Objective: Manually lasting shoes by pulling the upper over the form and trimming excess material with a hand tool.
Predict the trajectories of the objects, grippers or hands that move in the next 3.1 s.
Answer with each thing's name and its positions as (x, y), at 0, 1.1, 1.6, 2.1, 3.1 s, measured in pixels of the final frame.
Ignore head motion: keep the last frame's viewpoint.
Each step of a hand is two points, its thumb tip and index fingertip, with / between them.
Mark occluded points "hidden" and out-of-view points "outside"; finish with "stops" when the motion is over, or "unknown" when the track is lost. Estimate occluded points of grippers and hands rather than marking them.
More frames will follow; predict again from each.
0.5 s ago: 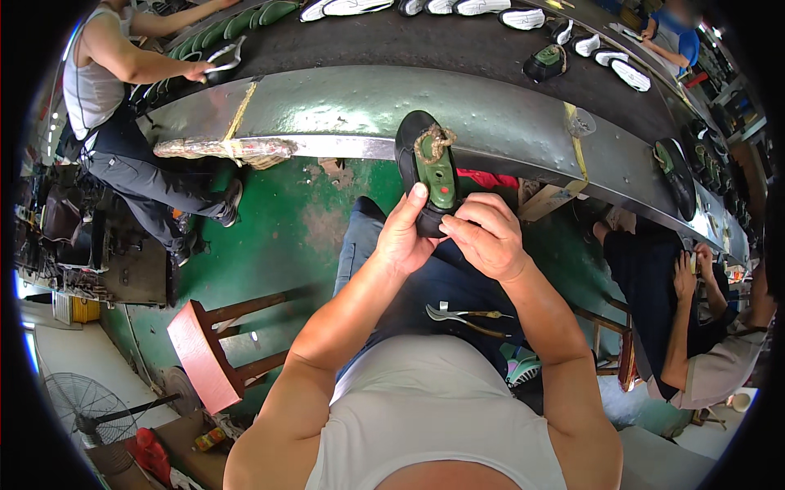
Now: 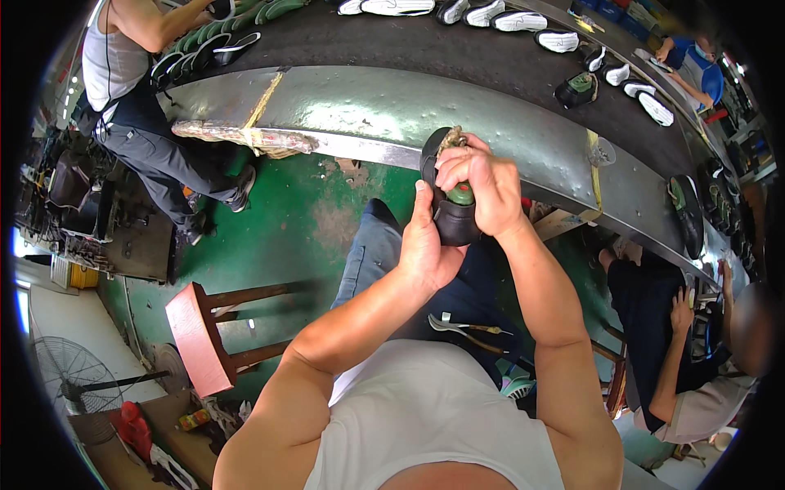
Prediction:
black shoe on green last: (451, 186) (560, 88) stops
black shoe upper with white insole: (557, 40) (557, 40) (570, 45) (519, 54) (390, 134)
black shoe upper with white insole: (520, 21) (520, 21) (542, 26) (497, 36) (336, 83)
left hand: (420, 183)/(455, 177) (559, 52)/(553, 56) (560, 46)/(536, 40) (488, 51)/(461, 48) (431, 95)/(420, 79)
right hand: (476, 158)/(453, 186) (625, 192)/(637, 189) (624, 195)/(637, 190) (622, 190)/(634, 185) (477, 351)/(475, 330)

